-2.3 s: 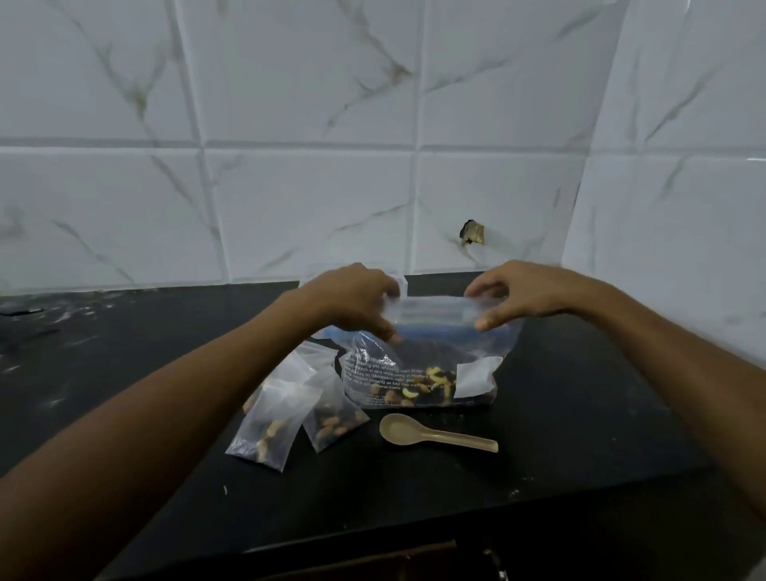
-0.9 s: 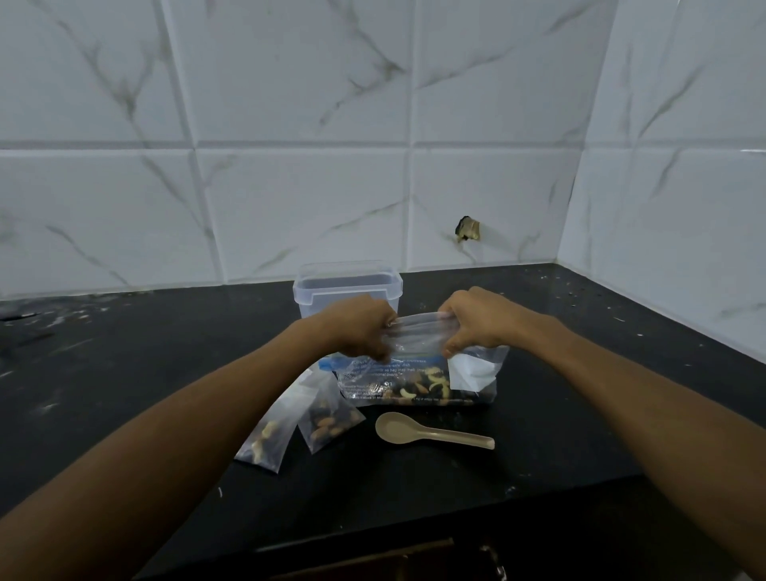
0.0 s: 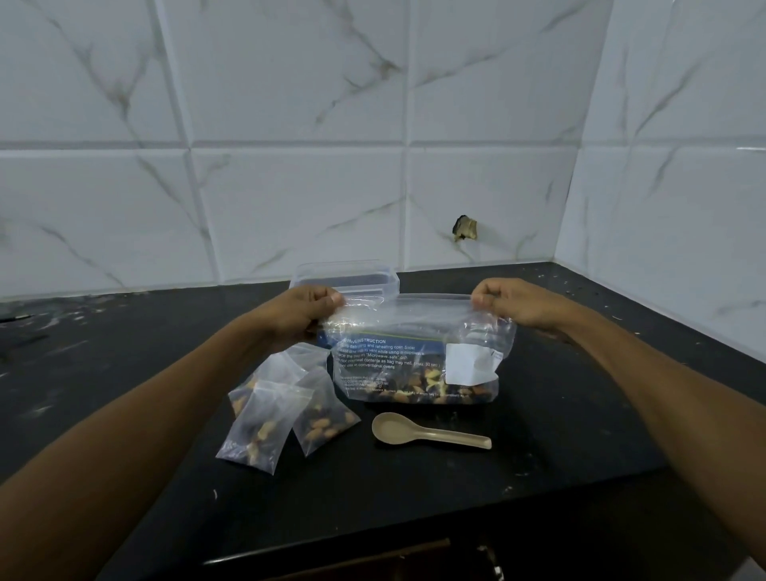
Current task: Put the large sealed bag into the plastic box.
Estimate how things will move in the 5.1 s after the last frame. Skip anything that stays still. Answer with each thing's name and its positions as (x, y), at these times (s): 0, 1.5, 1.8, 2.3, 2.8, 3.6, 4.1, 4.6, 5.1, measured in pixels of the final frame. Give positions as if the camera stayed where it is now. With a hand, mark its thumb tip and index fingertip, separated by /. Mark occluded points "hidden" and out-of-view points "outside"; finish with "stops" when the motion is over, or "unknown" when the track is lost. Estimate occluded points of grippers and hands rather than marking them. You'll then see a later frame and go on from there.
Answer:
large zip bag of mixed nuts with blue stripe: (418, 352) (422, 376) (394, 301) (334, 236) (336, 265) (340, 280) (341, 277) (345, 282) (346, 283)
left hand: (345, 299)/(338, 315) (364, 370)/(361, 359) (340, 294)/(333, 288) (287, 230)/(286, 227) (299, 260)/(295, 259) (307, 269)/(305, 268) (309, 262)/(311, 268) (307, 270)/(313, 268) (313, 274)/(317, 267)
right hand: (470, 300)/(470, 312) (468, 391)/(467, 370) (450, 305)/(458, 290) (380, 235)/(386, 225) (376, 265)/(378, 251) (361, 283)/(377, 267) (376, 260)/(377, 261) (375, 274)/(372, 270) (378, 265)/(375, 262)

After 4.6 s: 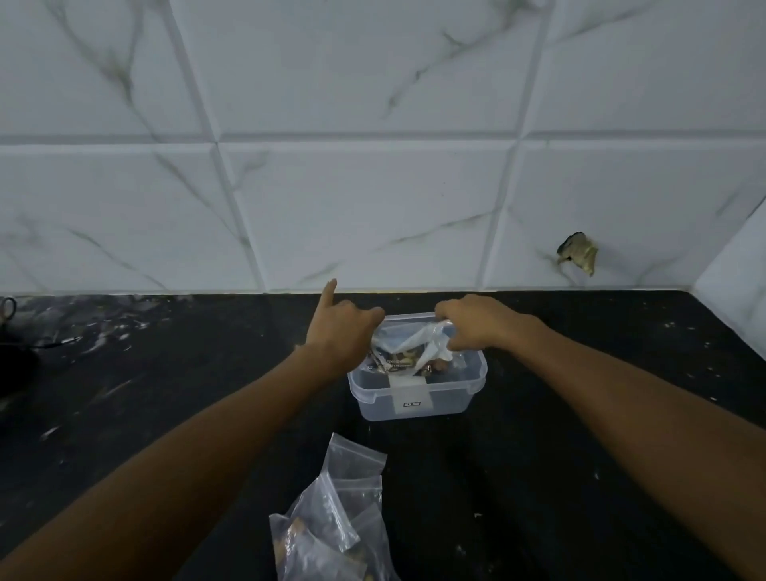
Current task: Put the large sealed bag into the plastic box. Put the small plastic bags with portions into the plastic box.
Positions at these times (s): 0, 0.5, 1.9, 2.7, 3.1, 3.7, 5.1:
large zip bag of mixed nuts with blue stripe: (409, 352) (410, 348) (410, 346) (409, 344) (388, 346) (379, 354) (379, 354)
small clear zip bag of nuts: (311, 517) (311, 517) (311, 517) (311, 517) (311, 517) (313, 520) (457, 366)
left hand: (363, 332)/(371, 327) (370, 337)/(376, 324) (389, 340)/(387, 313) (389, 342)/(401, 304) (389, 325)/(370, 286) (299, 504)/(311, 496) (375, 340)/(387, 334)
right hand: (448, 339)/(445, 329) (453, 325)/(450, 318) (452, 330)/(457, 321) (433, 348)/(439, 314) (418, 335)/(435, 297) (332, 535)/(339, 544) (452, 360)/(459, 339)

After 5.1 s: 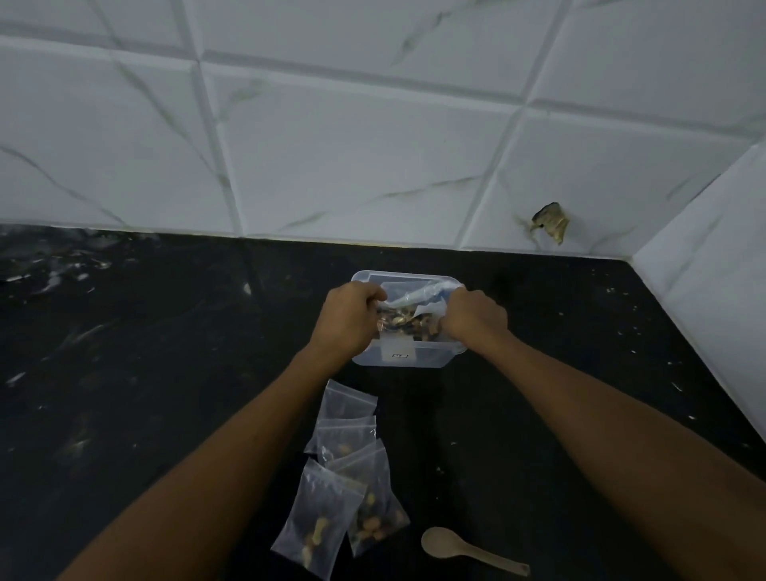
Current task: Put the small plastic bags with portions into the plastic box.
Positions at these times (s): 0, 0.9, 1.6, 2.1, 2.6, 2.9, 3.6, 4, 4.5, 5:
small clear zip bag of nuts: (345, 407) (345, 403) (444, 298) (426, 326) (438, 325) (438, 325) hidden hidden hidden hidden
small clear zip bag of nuts: (346, 438) (346, 438) (346, 438) (346, 438) (346, 438) (344, 442) (439, 298) (429, 326) (413, 332) (417, 332)
left hand: (375, 298)/(385, 292) (330, 389)/(337, 395) (350, 311)/(352, 320) (350, 322)/(351, 323) (315, 330)/(320, 338) (314, 343)/(320, 349) (349, 321)/(353, 322) (348, 322)/(352, 321) (349, 321)/(351, 321) (326, 324)/(331, 329)
right hand: (439, 317)/(445, 297) (350, 406)/(355, 395) (438, 309)/(446, 302) (417, 332)/(441, 308) (367, 371)/(374, 366) (336, 440)/(342, 431) (438, 290)/(437, 283) (420, 305)/(424, 301) (419, 314)/(426, 311) (339, 434)/(359, 423)

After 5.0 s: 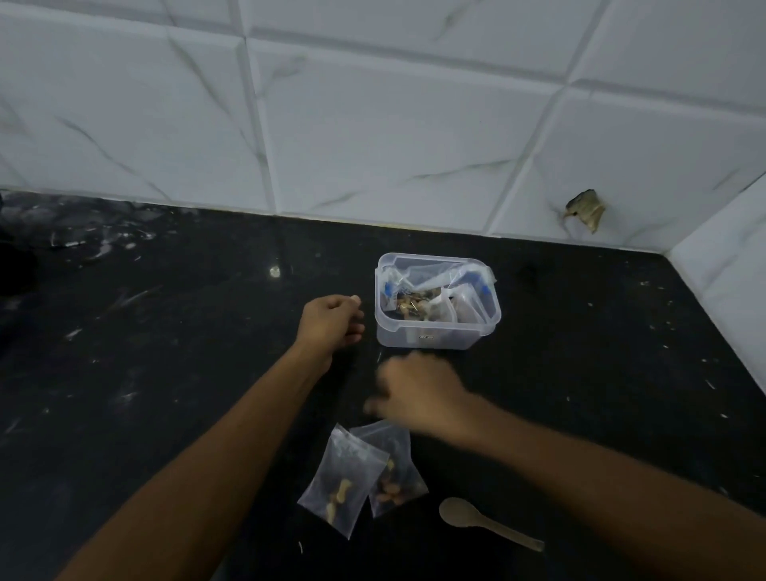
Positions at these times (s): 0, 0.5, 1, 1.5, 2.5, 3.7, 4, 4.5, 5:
small clear zip bag of nuts: (343, 479) (336, 482) (448, 270) (417, 301) hidden hidden hidden hidden hidden
small clear zip bag of nuts: (394, 470) (394, 470) (394, 470) (394, 470) (394, 470) (424, 290) (407, 305) (403, 303) (420, 300)
left hand: (355, 298)/(360, 304) (337, 305)/(347, 306) (377, 289)/(382, 297) (378, 296)/(381, 295) (372, 293)/(379, 300) (377, 297)/(379, 294) stops
right hand: (365, 401)/(384, 393) (328, 474)/(344, 465) (455, 263)/(452, 253) (399, 309)/(435, 286) (394, 345)/(404, 348) (408, 292)/(424, 275) (402, 313)/(422, 293) (402, 303)/(426, 289) (441, 279)/(442, 290)

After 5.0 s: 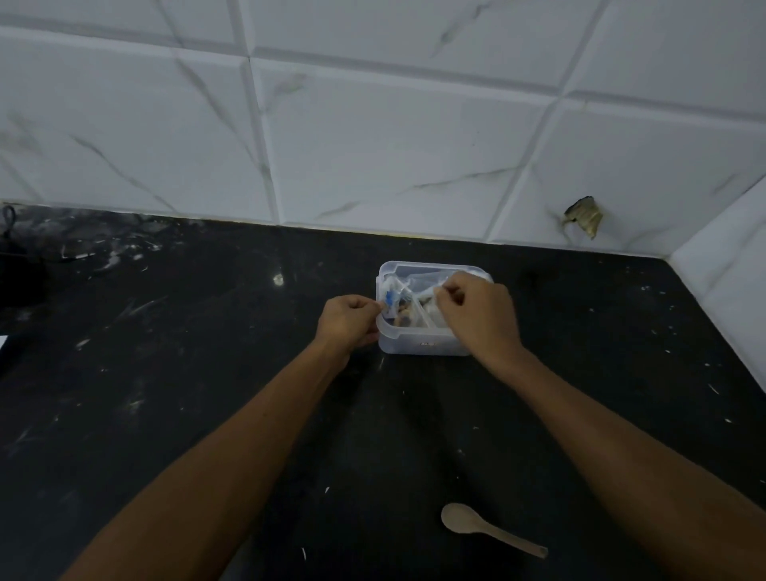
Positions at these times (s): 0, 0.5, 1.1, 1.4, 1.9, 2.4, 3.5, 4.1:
beige spoon: (488, 528) (489, 531) (438, 385) (430, 372) (431, 375) (431, 375) (434, 374) (427, 363)
clear plastic box: (433, 310) (433, 310) (433, 310) (433, 310) (433, 310) (433, 302) (429, 285) (429, 285)
left hand: (379, 304)/(382, 306) (376, 307)/(382, 309) (347, 305)/(352, 307) (338, 307)/(345, 312) (367, 311)/(364, 307) (359, 279)/(392, 291) (336, 269)/(351, 283) (304, 287)/(329, 295)
right hand: (440, 287)/(442, 297) (500, 559)/(496, 512) (447, 387)/(447, 387) (440, 370)/(442, 379) (509, 347)/(505, 357) (497, 311)/(477, 300) (455, 360)/(458, 356) (436, 368)/(436, 371)

